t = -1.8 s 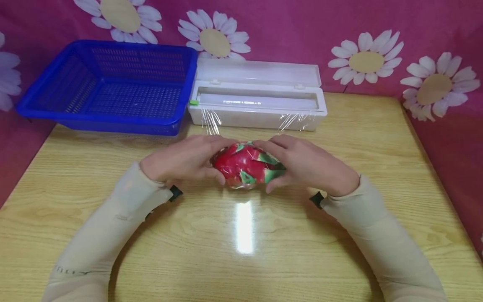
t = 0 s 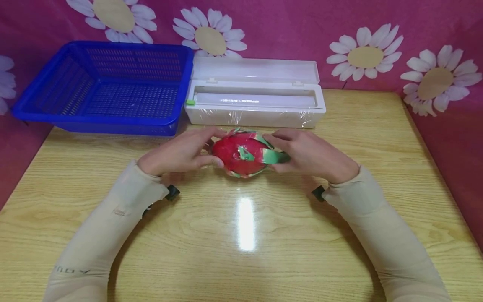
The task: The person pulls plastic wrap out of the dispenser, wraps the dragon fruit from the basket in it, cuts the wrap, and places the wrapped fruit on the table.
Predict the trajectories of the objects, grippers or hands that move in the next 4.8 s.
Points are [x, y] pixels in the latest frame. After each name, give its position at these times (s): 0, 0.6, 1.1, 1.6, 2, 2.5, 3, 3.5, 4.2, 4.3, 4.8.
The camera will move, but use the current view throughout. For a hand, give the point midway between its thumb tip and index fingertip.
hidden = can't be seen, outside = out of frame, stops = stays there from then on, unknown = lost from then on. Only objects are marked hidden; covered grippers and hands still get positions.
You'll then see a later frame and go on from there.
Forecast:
red and green dragon fruit: [244, 154] [245, 154] [246, 156] [246, 158] [245, 160] [245, 162] [244, 165] [244, 167] [245, 171] stops
clear plastic wrap sheet: [251, 128] [251, 128] [252, 130] [252, 131] [251, 133] [251, 134] [251, 135] [250, 137] [251, 139] stops
left hand: [230, 151] [226, 150] [225, 151] [225, 153] [224, 154] [224, 156] [223, 159] [224, 162] [224, 166] [225, 166] [224, 170]
right hand: [269, 154] [269, 154] [268, 153] [269, 153] [270, 154] [270, 155] [270, 158] [271, 163] [277, 168] [277, 169] [284, 167]

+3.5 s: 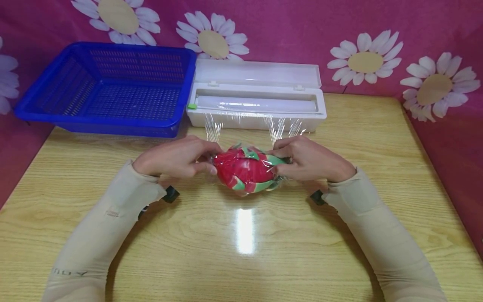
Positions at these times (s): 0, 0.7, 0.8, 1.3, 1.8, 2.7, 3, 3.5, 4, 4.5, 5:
left hand: [225, 164] [225, 168] [226, 168] [224, 172] [224, 174] [223, 176] [223, 174] [224, 169] stops
right hand: [272, 166] [277, 171] [278, 171] [285, 169] [282, 172] [282, 173] [282, 171] [275, 170] [272, 169] [268, 175] [274, 171]

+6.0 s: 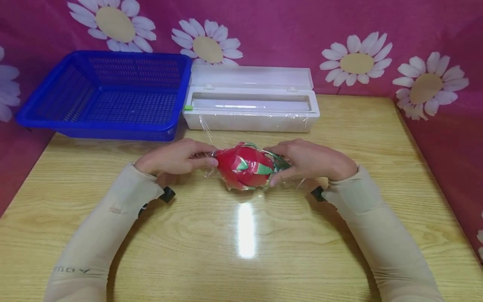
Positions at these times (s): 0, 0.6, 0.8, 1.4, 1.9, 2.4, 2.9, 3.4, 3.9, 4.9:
small green slide cutter: [188, 108] [188, 108] [188, 108] [188, 108] [188, 108] [189, 108] [189, 108] hidden hidden [198, 108]
left hand: [224, 161] [224, 159] [219, 155] [202, 131] [206, 123] [201, 117] [195, 110] [198, 106] stops
right hand: [267, 168] [277, 152] [286, 136] [291, 119] [299, 115] [307, 112] [306, 117] stops

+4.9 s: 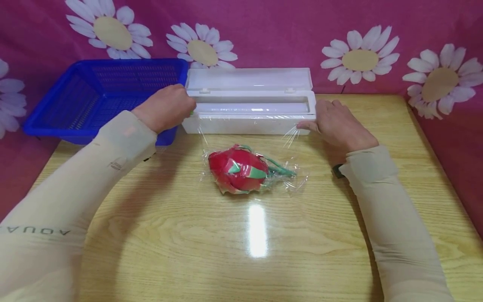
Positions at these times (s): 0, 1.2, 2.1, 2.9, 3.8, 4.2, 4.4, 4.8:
left hand: [193, 110] [203, 110] [210, 113] [215, 114] [222, 114] [223, 113] [225, 114] [229, 113]

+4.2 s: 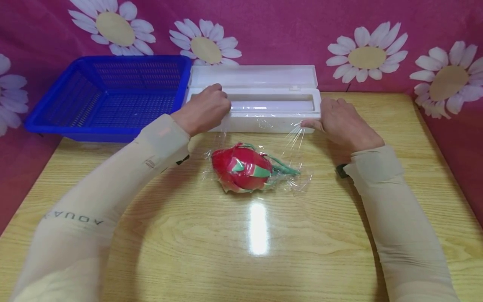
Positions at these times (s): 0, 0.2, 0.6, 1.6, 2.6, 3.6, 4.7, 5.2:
left hand: [227, 112] [228, 112] [233, 112] [254, 112] [258, 112] [260, 112] [279, 110] [287, 111]

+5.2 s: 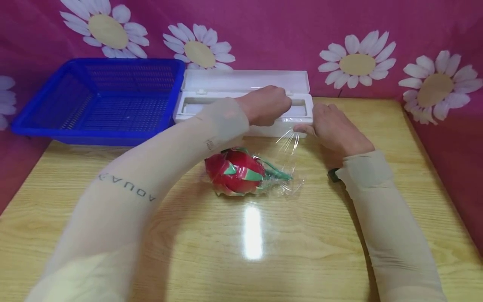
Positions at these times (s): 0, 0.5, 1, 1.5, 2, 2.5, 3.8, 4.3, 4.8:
left hand: [280, 115] [283, 114] [285, 114] [286, 114] [286, 114] [285, 112] [292, 113] [297, 114] [305, 115]

